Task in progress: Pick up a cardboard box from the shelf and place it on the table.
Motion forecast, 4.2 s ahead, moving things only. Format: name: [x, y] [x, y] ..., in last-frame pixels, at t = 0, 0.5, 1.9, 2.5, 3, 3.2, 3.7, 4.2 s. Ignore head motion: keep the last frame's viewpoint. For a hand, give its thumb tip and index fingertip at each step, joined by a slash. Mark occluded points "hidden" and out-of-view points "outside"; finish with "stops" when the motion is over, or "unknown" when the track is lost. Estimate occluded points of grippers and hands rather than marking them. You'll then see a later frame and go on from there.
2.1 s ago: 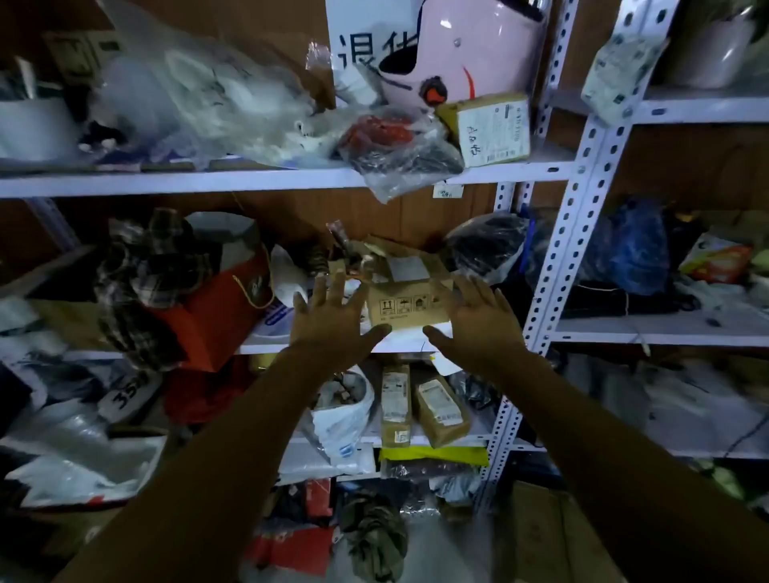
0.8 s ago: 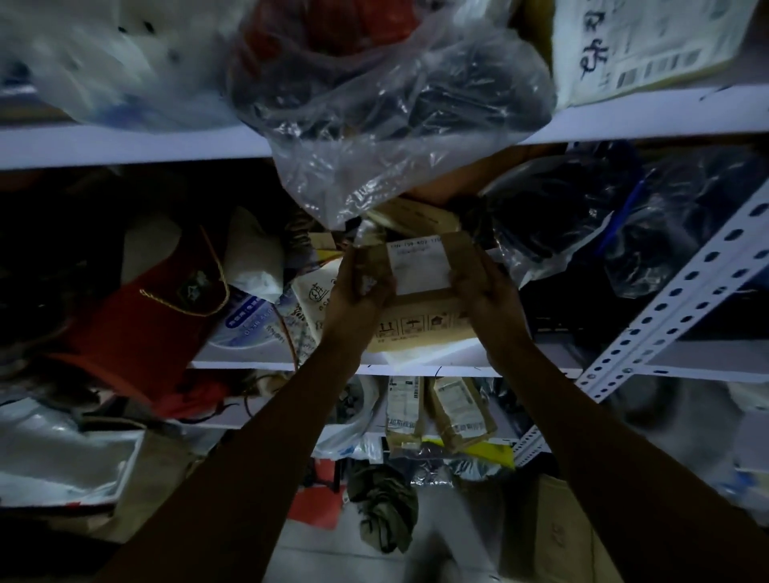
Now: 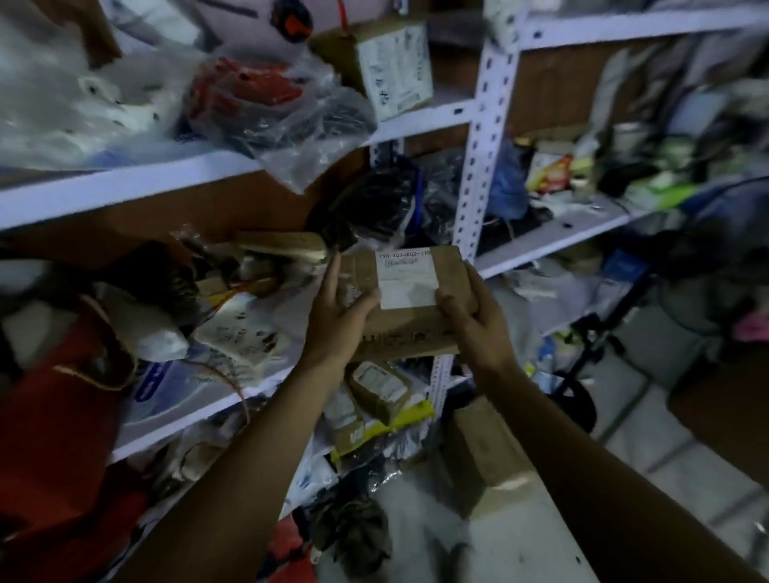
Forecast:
small taped cardboard box: [405, 299] outside hidden hidden hidden hidden hidden hidden
left hand: [375, 284]/[337, 248] [742, 389]/[698, 312] unknown
right hand: [441, 288]/[463, 260] outside unknown

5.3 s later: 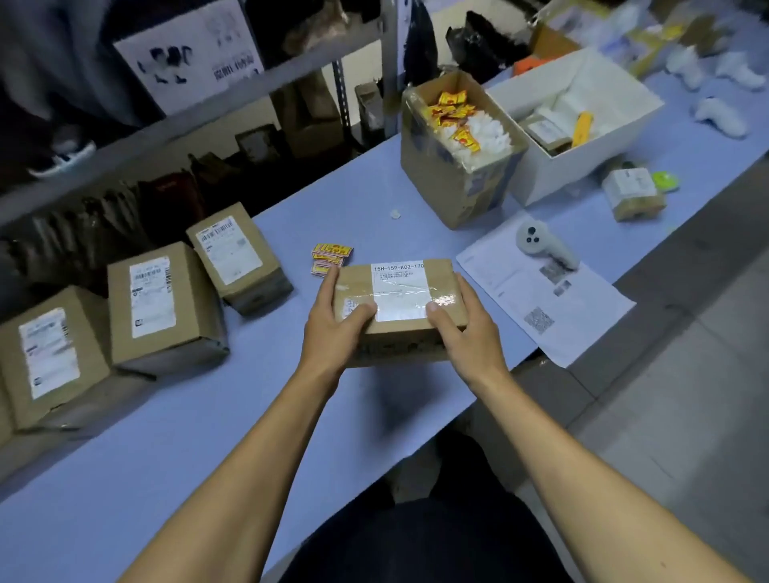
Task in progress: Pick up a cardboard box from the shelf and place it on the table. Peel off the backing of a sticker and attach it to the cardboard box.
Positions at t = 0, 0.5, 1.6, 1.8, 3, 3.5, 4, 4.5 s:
small taped cardboard box: [398, 309] [357, 299] [321, 324] [319, 318] [336, 323] stops
yellow and red fragile sticker: hidden hidden hidden hidden [325, 248] [325, 241] [318, 273] [296, 277]
left hand: [369, 302]/[336, 262] [348, 314]/[296, 298] [316, 334]/[264, 320] [314, 328]/[265, 314] [336, 303]/[307, 279] [336, 296]/[307, 274] [331, 272]/[316, 251] [292, 278]/[304, 269]
right hand: [429, 303]/[454, 272] [394, 280]/[397, 242] [339, 317]/[335, 272] [339, 310]/[334, 271] [360, 255]/[356, 258] [342, 235]/[346, 245] [317, 249]/[314, 258] [307, 266]/[304, 268]

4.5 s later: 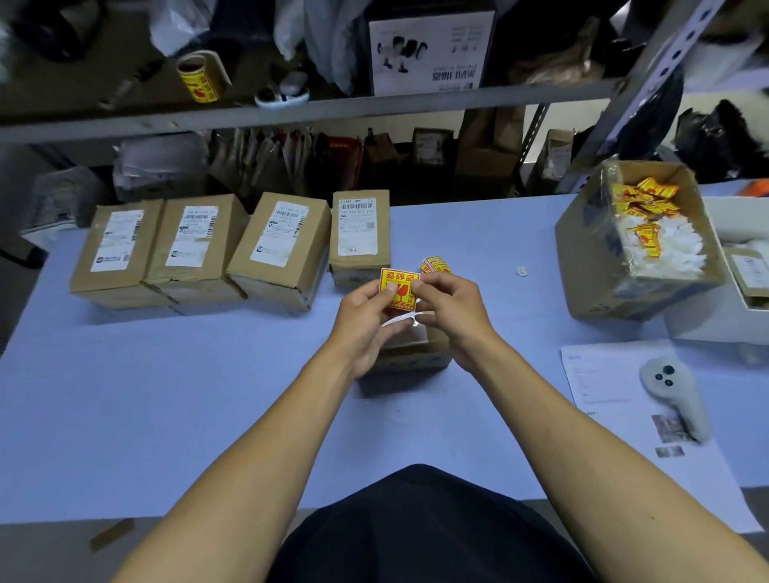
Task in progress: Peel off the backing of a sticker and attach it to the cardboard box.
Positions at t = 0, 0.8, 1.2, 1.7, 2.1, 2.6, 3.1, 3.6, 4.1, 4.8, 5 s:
yellow and red fragile sticker: [399, 288] [397, 289] [407, 288] [410, 290] [413, 288] [410, 287] [417, 290] [424, 293] [411, 298] [422, 302] [422, 305]
white sticker backing paper: hidden hidden hidden hidden hidden hidden hidden [436, 306] [491, 337] [469, 363] [469, 363]
left hand: [395, 287]/[410, 284] [402, 285]/[401, 274] [405, 282]/[407, 280] [410, 287]/[412, 286] [407, 287]/[417, 286] [404, 284]/[413, 281] [405, 280]/[413, 282] [404, 287]/[415, 293] [384, 291]/[395, 293] [398, 291]/[409, 295] [400, 295]/[411, 299]
right hand: [414, 284]/[411, 284] [421, 284]/[417, 289] [417, 283]/[412, 291] [417, 284]/[410, 294] [419, 286]/[411, 295] [418, 283]/[412, 291] [417, 282]/[415, 293] [445, 299]/[440, 305] [504, 323]/[497, 337] [478, 331]/[474, 339] [448, 303]/[434, 290]

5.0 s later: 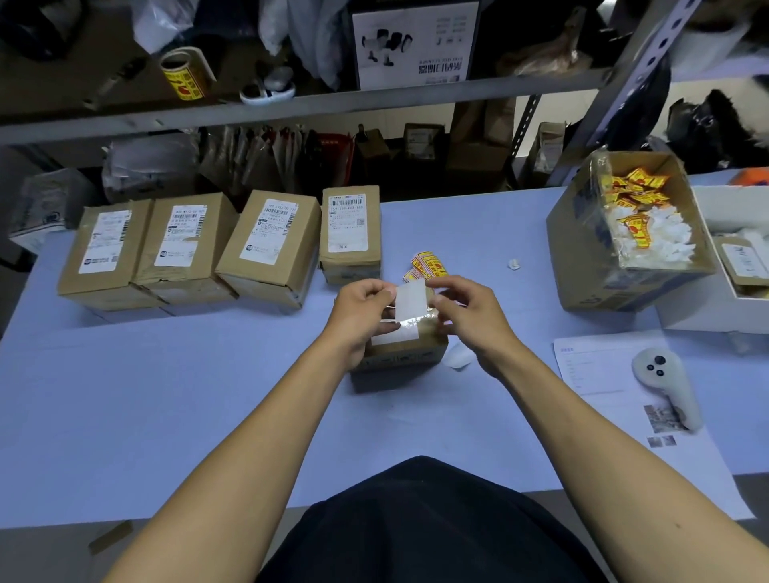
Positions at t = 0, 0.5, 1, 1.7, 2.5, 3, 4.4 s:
yellow and red fragile sticker: [411, 299] [408, 300] [422, 294] [409, 313] [411, 300] [425, 315] [430, 329]
left hand: [390, 290]/[400, 294] [395, 292]/[398, 293] [411, 292]/[411, 289] [403, 307]/[405, 307] [405, 311]/[407, 311] [415, 323]/[407, 307] [418, 330]/[415, 326]
right hand: [437, 297]/[423, 284] [418, 305]/[416, 299] [417, 295]/[412, 290] [412, 304]/[413, 305] [418, 297]/[426, 279] [432, 313]/[432, 314] [436, 329]/[454, 324]

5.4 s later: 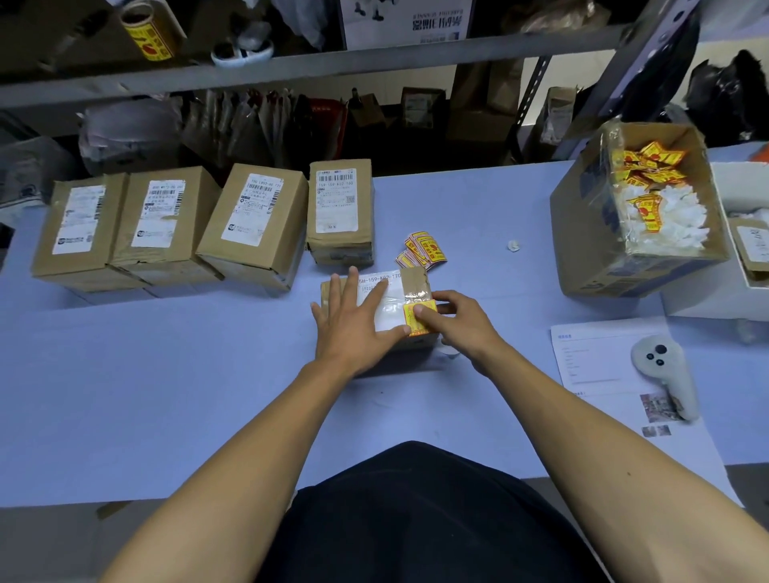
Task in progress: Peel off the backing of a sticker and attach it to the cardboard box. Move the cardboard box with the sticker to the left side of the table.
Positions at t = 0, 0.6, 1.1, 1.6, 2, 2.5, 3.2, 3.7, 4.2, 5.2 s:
small taped cardboard box: [384, 308] [378, 312] [358, 319] [313, 330] [258, 374] [103, 394] outside outside outside [32, 212]
yellow and red fragile sticker: [421, 317] [421, 317] [409, 325] [375, 334] [322, 368] [173, 379] [27, 326] [11, 306] [15, 247] [15, 207]
left hand: [407, 325]/[382, 278] [373, 319]/[341, 279] [351, 325]/[308, 275] [306, 336]/[274, 300] [249, 386]/[194, 357] [94, 411]/[50, 391] outside outside outside outside
right hand: [416, 306]/[424, 296] [407, 316]/[422, 296] [399, 317]/[414, 299] [363, 324]/[383, 302] [309, 361]/[309, 337] [144, 377]/[156, 356] outside/[15, 312] outside outside/[1, 237] [17, 228]/[31, 205]

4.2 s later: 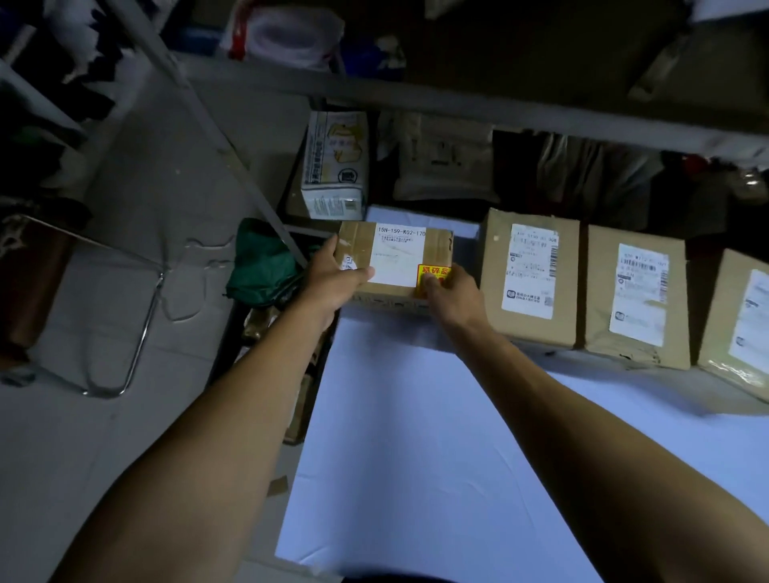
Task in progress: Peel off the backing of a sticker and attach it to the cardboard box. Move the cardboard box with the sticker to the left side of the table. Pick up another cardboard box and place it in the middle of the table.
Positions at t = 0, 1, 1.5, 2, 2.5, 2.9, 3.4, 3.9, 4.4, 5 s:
small taped cardboard box: [394, 263] [397, 220] stops
yellow and red fragile sticker: [433, 279] [449, 233] [449, 233] [449, 233] [449, 233] [449, 233] [449, 233] [449, 233] [449, 233] hidden
larger cardboard box with shipping label: [530, 278] [530, 278] [527, 278] [515, 341] [508, 336] [536, 374] [617, 467] outside outside outside
left hand: [372, 274]/[358, 245] [441, 246]/[442, 196] [493, 342]/[506, 290] [501, 410]/[476, 337] [508, 369]/[477, 328] [524, 414]/[505, 364] [600, 512]/[577, 437] outside outside outside
right hand: [427, 272]/[433, 268] [493, 277]/[503, 249] [540, 358]/[555, 306] [541, 406]/[561, 363] [533, 370]/[551, 340] [569, 426]/[588, 378] [668, 556]/[692, 488] outside outside outside

